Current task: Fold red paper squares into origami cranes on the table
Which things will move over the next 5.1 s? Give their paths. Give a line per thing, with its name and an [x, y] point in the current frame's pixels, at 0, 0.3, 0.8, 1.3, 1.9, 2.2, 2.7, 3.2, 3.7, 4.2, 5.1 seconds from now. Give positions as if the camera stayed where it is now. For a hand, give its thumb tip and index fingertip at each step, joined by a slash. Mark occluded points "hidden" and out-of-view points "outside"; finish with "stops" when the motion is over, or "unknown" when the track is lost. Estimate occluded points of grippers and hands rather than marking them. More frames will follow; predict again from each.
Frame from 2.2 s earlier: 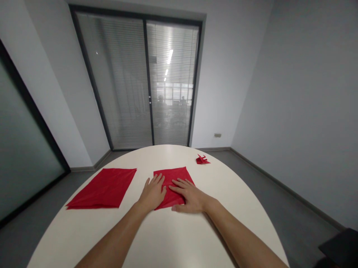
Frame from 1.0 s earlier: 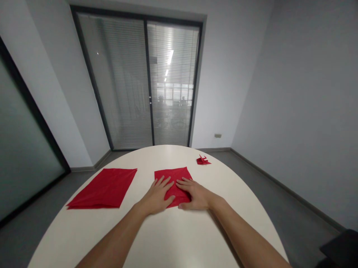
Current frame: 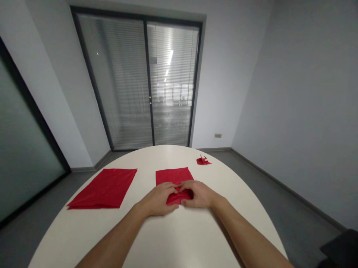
left hand: [178, 207]/[181, 192] [175, 200]/[180, 192] [172, 204]/[179, 189] [166, 188]/[169, 187] [163, 179]/[163, 176] [162, 182]/[159, 166] [172, 195]/[176, 184] [172, 192]/[174, 182] [168, 186]/[167, 177] [175, 194]/[176, 180] [174, 187]/[176, 184]
right hand: [183, 203]/[177, 194] [182, 207]/[176, 191] [189, 194]/[180, 191] [191, 185]/[189, 188] [189, 178]/[189, 173] [188, 179]/[190, 166] [180, 184]/[178, 171] [176, 189]/[180, 176] [178, 190]/[182, 176] [177, 193]/[178, 174] unknown

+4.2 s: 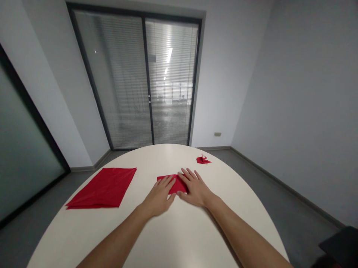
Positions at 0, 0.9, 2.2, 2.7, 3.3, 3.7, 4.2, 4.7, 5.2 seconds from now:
left hand: [175, 194]/[176, 180] [174, 188]/[176, 184] [177, 196]/[176, 180] [170, 190]/[176, 180] [169, 183]/[174, 173] [171, 183]/[178, 179] [170, 187]/[179, 180] [172, 196]/[180, 186] [173, 193]/[176, 180]

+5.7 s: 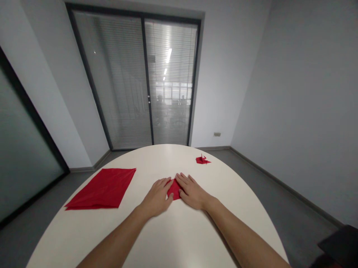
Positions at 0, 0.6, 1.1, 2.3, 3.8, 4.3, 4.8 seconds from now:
left hand: [172, 195]/[174, 181] [169, 191]/[172, 180] [170, 187]/[172, 181] [167, 187]/[170, 177] [166, 184]/[172, 183] [166, 183]/[171, 181] [165, 181]/[172, 177]
right hand: [180, 192]/[176, 177] [173, 203]/[173, 180] [175, 193]/[170, 185] [183, 185]/[178, 173] [179, 191]/[174, 181] [183, 182]/[177, 179] [182, 181]/[175, 176]

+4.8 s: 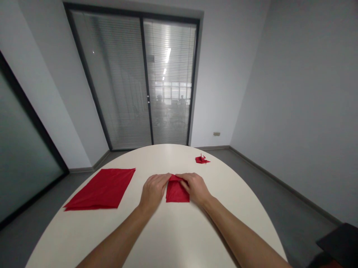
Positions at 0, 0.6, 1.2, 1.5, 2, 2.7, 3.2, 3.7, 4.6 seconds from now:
red paper square: [177, 190] [179, 190] [180, 195] [182, 196] [180, 202] [176, 190] [177, 188] [176, 190] [178, 180]
left hand: [165, 181]/[172, 176] [165, 178]/[167, 176] [162, 177]/[162, 167] [172, 188]/[179, 181] [170, 184]/[174, 176] [164, 182]/[166, 182] [168, 186]/[174, 181] [166, 181]/[169, 180] [167, 187]/[173, 184]
right hand: [182, 181]/[175, 176] [180, 178]/[176, 176] [177, 182]/[179, 187] [178, 182]/[181, 187] [176, 186]/[180, 192] [179, 181]/[175, 176] [170, 195]/[169, 182] [169, 201]/[168, 181] [180, 189]/[173, 175]

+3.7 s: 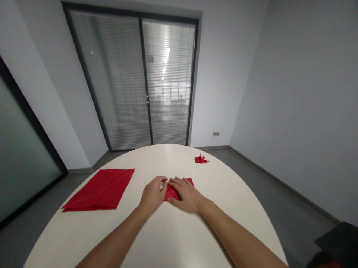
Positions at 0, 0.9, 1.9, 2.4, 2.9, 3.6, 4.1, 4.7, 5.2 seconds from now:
red paper square: [175, 191] [177, 180] [177, 183] [177, 188] [177, 187] [178, 187] [178, 187] [175, 189] [173, 190]
left hand: [165, 182]/[168, 181] [166, 187]/[172, 184] [171, 196]/[174, 183] [169, 192]/[174, 187] [169, 195]/[175, 184] [169, 197]/[175, 185] [169, 195]/[174, 184] [168, 191]/[171, 179] [168, 191]/[172, 181]
right hand: [168, 202]/[168, 182] [179, 189]/[172, 176] [177, 187]/[178, 177] [174, 194]/[173, 180] [177, 188]/[181, 175] [181, 185]/[185, 171] [184, 182]/[184, 166] [184, 190]/[174, 185] [171, 202]/[169, 181]

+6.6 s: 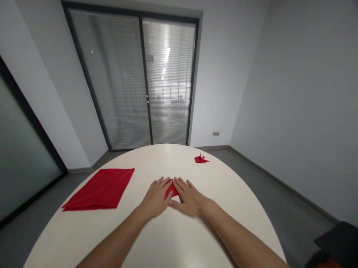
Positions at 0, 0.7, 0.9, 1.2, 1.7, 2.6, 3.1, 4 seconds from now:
right hand: [168, 203]/[172, 181] [171, 208]/[176, 184] [170, 207]/[175, 183] [172, 204]/[174, 181] [171, 203]/[171, 181] [173, 198]/[172, 182] [174, 194]/[171, 185] [177, 186]/[171, 183]

